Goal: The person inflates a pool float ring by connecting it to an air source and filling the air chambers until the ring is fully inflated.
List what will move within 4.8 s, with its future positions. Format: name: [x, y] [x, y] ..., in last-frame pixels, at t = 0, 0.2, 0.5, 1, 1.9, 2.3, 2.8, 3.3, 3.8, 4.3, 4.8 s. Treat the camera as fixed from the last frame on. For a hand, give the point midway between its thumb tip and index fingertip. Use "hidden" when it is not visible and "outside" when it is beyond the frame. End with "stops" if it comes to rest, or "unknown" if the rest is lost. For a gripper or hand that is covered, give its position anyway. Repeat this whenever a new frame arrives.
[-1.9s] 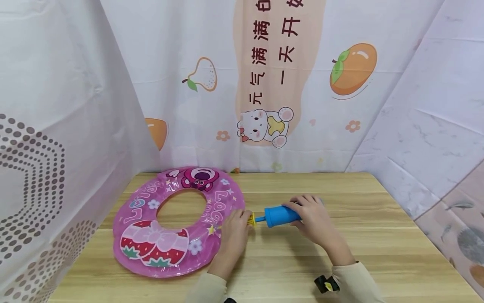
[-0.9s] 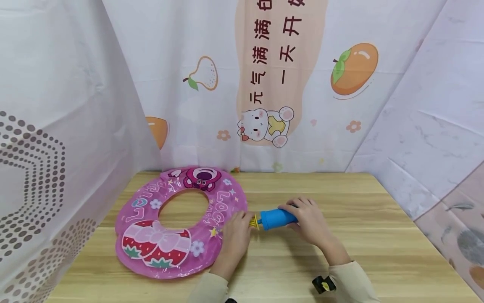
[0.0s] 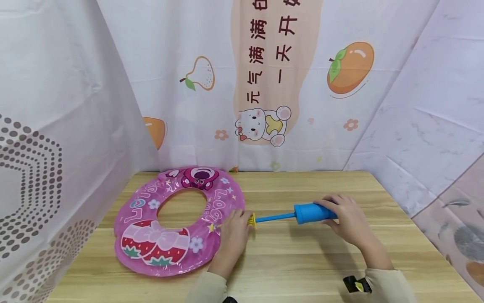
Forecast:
blue hand air pump with yellow nozzle: [304, 214] [298, 213] [279, 214] [272, 215] [298, 212] [302, 212] [290, 212] [268, 214] [272, 213] [293, 211] [303, 209]
right hand: [318, 214] [309, 213] [286, 214] [277, 216] [311, 212] [316, 212] [298, 212] [272, 215] [275, 214] [301, 211] [315, 209]

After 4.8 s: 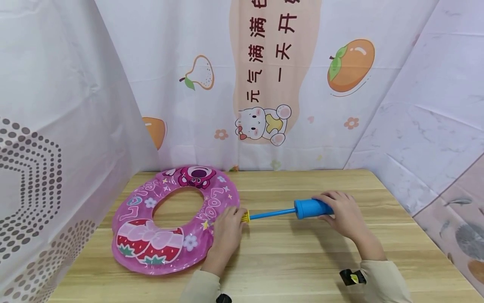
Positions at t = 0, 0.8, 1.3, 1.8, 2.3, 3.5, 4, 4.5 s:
blue hand air pump with yellow nozzle: [303, 209] [281, 212] [271, 214] [271, 214] [278, 213] [298, 205] [274, 204] [268, 208]
right hand: [315, 209] [287, 212] [273, 214] [273, 215] [282, 213] [309, 205] [279, 205] [270, 208]

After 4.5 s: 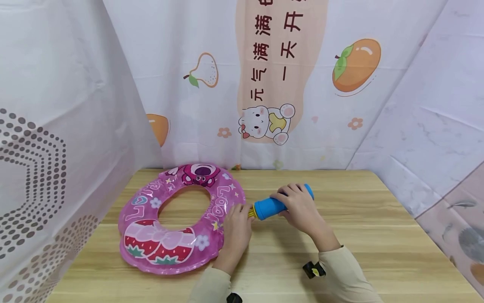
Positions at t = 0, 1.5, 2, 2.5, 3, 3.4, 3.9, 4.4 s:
blue hand air pump with yellow nozzle: [271, 207] [306, 206] [287, 208] [270, 210] [281, 210] [299, 210] [299, 210] [277, 213]
pink inflatable pool ring: [182, 218] [178, 216] [177, 214] stops
right hand: [273, 207] [319, 207] [293, 209] [271, 211] [287, 211] [311, 212] [310, 212] [281, 214]

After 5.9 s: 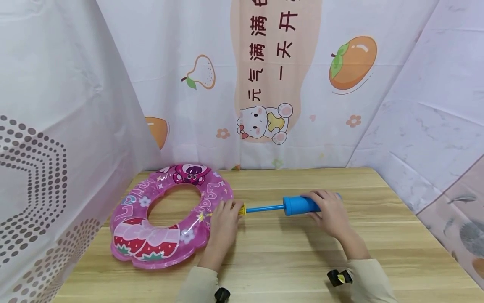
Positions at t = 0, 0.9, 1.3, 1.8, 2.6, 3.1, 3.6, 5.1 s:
blue hand air pump with yellow nozzle: [294, 205] [278, 209] [273, 210] [278, 208] [295, 207] [289, 207] [269, 209] [290, 204]
right hand: [304, 206] [282, 210] [276, 210] [283, 209] [303, 208] [296, 208] [271, 210] [299, 205]

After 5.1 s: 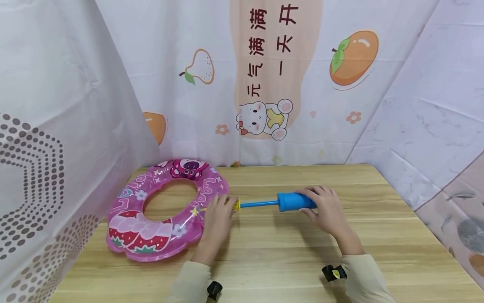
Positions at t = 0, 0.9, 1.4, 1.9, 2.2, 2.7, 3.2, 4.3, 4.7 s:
blue hand air pump with yellow nozzle: [289, 201] [294, 200] [283, 203] [266, 205] [266, 205] [276, 202] [290, 200] [272, 206] [270, 205]
left hand: [235, 205] [232, 206] [238, 207] [245, 207] [245, 207] [242, 207] [241, 207] [248, 209] [248, 208]
right hand: [298, 202] [303, 200] [289, 204] [267, 206] [267, 206] [280, 202] [300, 199] [275, 206] [272, 206]

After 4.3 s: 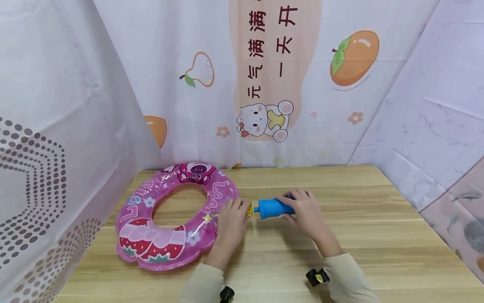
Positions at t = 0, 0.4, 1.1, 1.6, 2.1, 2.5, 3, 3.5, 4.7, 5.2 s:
blue hand air pump with yellow nozzle: [273, 208] [271, 207] [285, 205] [297, 204] [288, 207] [270, 210] [270, 211] [272, 211] [283, 208] [275, 208]
right hand: [276, 208] [274, 208] [291, 206] [307, 204] [294, 207] [273, 211] [272, 212] [277, 212] [288, 208] [278, 209]

